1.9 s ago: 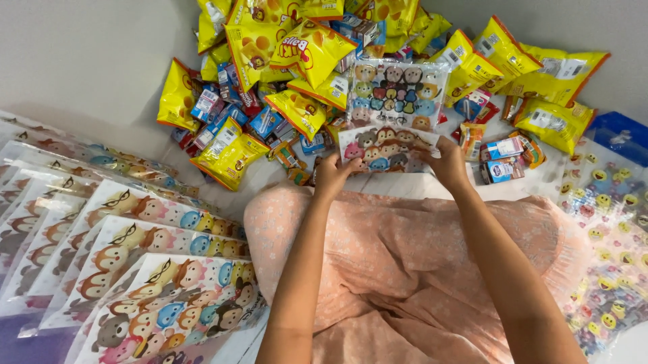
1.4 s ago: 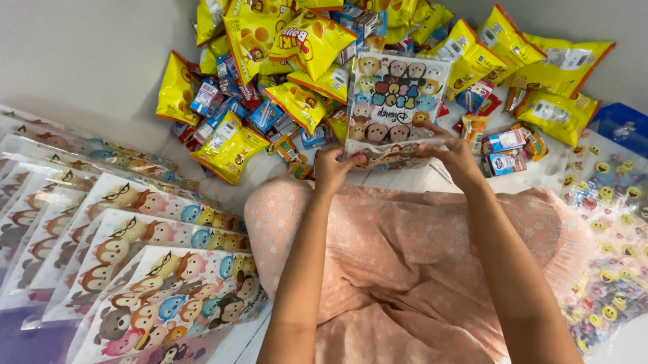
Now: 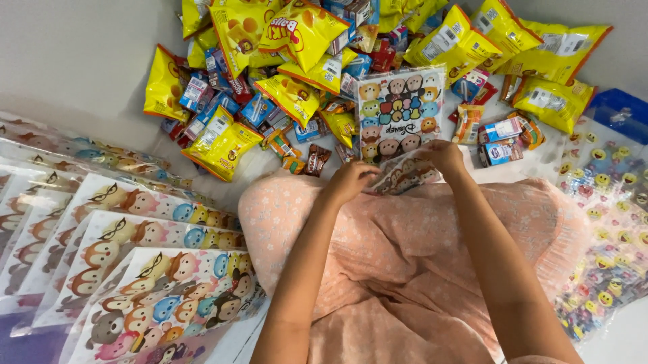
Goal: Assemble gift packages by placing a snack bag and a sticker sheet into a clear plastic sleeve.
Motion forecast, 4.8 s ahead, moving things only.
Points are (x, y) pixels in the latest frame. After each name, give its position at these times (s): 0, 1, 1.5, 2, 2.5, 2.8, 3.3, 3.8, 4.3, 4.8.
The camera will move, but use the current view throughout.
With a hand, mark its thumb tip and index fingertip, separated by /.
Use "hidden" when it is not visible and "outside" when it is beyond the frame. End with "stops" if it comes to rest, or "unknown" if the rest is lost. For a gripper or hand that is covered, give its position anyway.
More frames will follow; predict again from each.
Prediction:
Disney Tsum Tsum plastic gift bag: (401, 123) (373, 124) (374, 104) (372, 111) (374, 114) stops
small blue milk carton: hidden (430, 120) (430, 120) (430, 120) (426, 115) (422, 113) (450, 112) (383, 168) (390, 168) (394, 166)
left hand: (373, 178)/(380, 174) (357, 166)/(371, 151) (349, 168)/(362, 156) (358, 179)/(365, 156) (356, 183)/(362, 157) (358, 183)/(363, 154) (356, 184)/(361, 153) (353, 184)/(362, 157) (362, 180)/(363, 161) (308, 152)/(307, 150)
right hand: (417, 153)/(422, 148) (416, 131)/(415, 129) (427, 127)/(421, 125) (421, 135)/(424, 123) (418, 132)/(437, 123) (410, 134)/(430, 126) (441, 122)/(457, 129) (393, 179)/(391, 154) (402, 177)/(396, 156) (405, 166)/(399, 157)

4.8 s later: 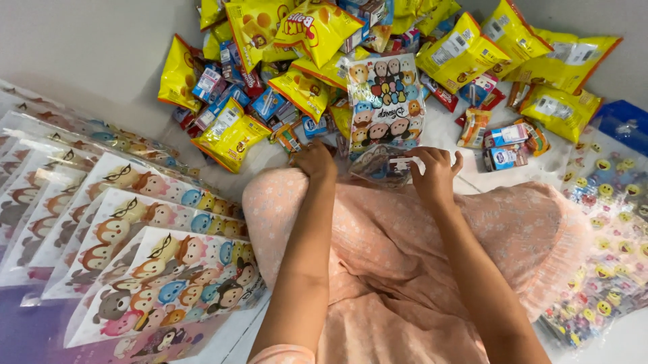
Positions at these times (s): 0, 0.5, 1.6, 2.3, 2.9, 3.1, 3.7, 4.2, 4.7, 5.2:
small brown snack packet: (328, 149) (310, 135) hidden hidden hidden hidden hidden hidden hidden hidden
red snack packet: (438, 92) (438, 92) (438, 92) (398, 165) (379, 172) (379, 172) (379, 172) (379, 172) (379, 172) hidden
orange wafer bar: hidden hidden hidden hidden hidden hidden hidden hidden (263, 106) (349, 149)
left hand: (317, 147)/(316, 145) (322, 138)/(287, 120) (371, 161)/(372, 159) (359, 169)/(365, 163) (359, 167)/(365, 161) (358, 163)/(364, 157) (302, 123)/(296, 110) (302, 117)/(300, 117) (261, 108)/(258, 102) (325, 142)/(331, 132)
right hand: (413, 164)/(407, 155) (413, 160)/(414, 150) (442, 121)/(444, 105) (407, 165)/(409, 160) (426, 170)/(418, 160) (439, 165)/(433, 158) (425, 165)/(419, 156) (424, 165)/(417, 155) (423, 168)/(418, 156) (426, 171)/(420, 159)

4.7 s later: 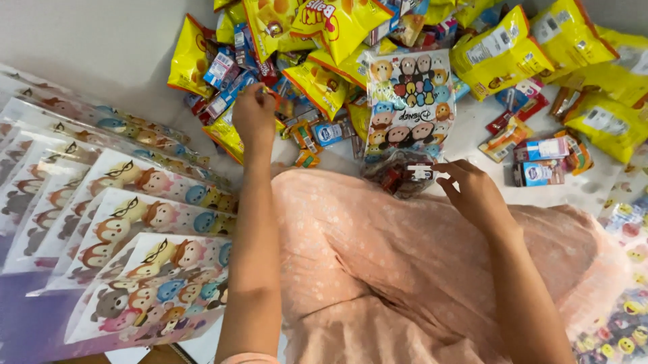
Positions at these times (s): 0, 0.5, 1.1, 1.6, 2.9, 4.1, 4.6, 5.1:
Disney Tsum Tsum plastic gift bag: (409, 113) (409, 115) (409, 113) (407, 112) (397, 113) (435, 213) (419, 130) (388, 75)
orange wafer bar: (273, 99) (360, 156) (383, 157) (388, 165) hidden hidden hidden hidden
left hand: (271, 101)/(269, 93) (334, 147)/(342, 136) (359, 152)/(368, 143) (393, 170)/(389, 154) (362, 165)/(359, 165) (331, 143)/(335, 146) (377, 176)/(331, 105) (377, 145)/(366, 147)
right hand: (440, 181)/(436, 168) (443, 184)/(438, 170) (437, 186)/(432, 175) (443, 186)/(436, 169) (463, 154)/(462, 157) (608, 130)/outside (432, 178)/(451, 138) (396, 172)/(422, 151)

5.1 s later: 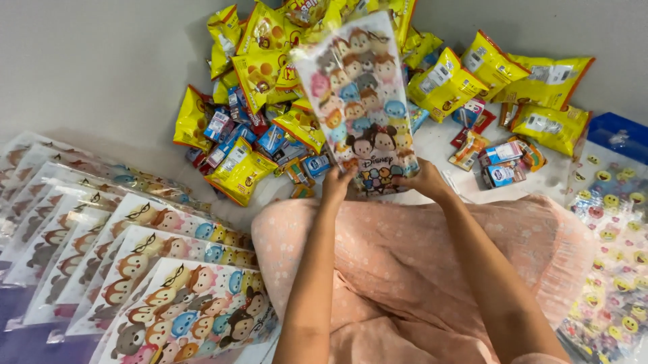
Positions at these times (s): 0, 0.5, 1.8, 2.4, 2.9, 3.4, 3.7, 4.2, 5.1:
Disney Tsum Tsum plastic gift bag: (361, 106) (362, 97) (386, 126) (386, 126) (386, 119) (391, 124) (389, 140) stops
left hand: (363, 167)/(354, 172) (378, 185)/(369, 165) (371, 224)/(366, 223) (389, 260)/(379, 252) (365, 201)/(360, 199) (367, 201)/(364, 201) (375, 215)/(370, 216) (393, 198)/(372, 191) (390, 177)/(384, 178)
right hand: (383, 185)/(402, 167) (395, 160)/(409, 154) (430, 206)/(441, 203) (436, 237)/(443, 238) (448, 191)/(445, 188) (436, 192)/(437, 192) (448, 202)/(451, 199) (409, 200)/(411, 191) (415, 212)/(442, 196)

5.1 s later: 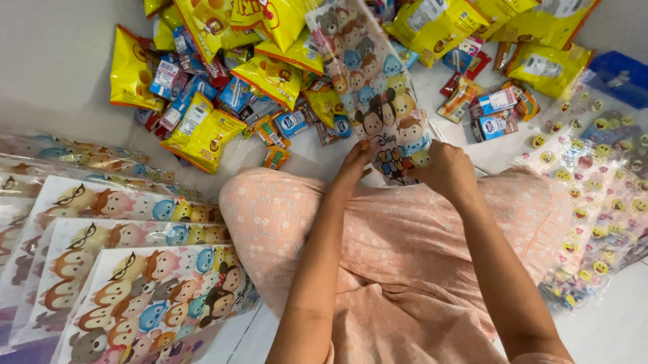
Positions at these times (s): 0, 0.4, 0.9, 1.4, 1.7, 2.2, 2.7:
Disney Tsum Tsum plastic gift bag: (373, 93) (372, 91) (376, 89) (393, 76) (403, 80) (399, 85) (399, 86)
left hand: (375, 140)/(368, 138) (370, 142)/(384, 146) (360, 139)/(373, 141) (401, 171)/(389, 140) (379, 170)/(366, 152) (374, 174)/(368, 162) (369, 176)/(368, 166)
right hand: (402, 176)/(431, 157) (407, 164)/(441, 144) (419, 176)/(439, 158) (428, 160)/(435, 150) (424, 152)/(427, 148) (424, 150)/(438, 131) (394, 174)/(407, 138)

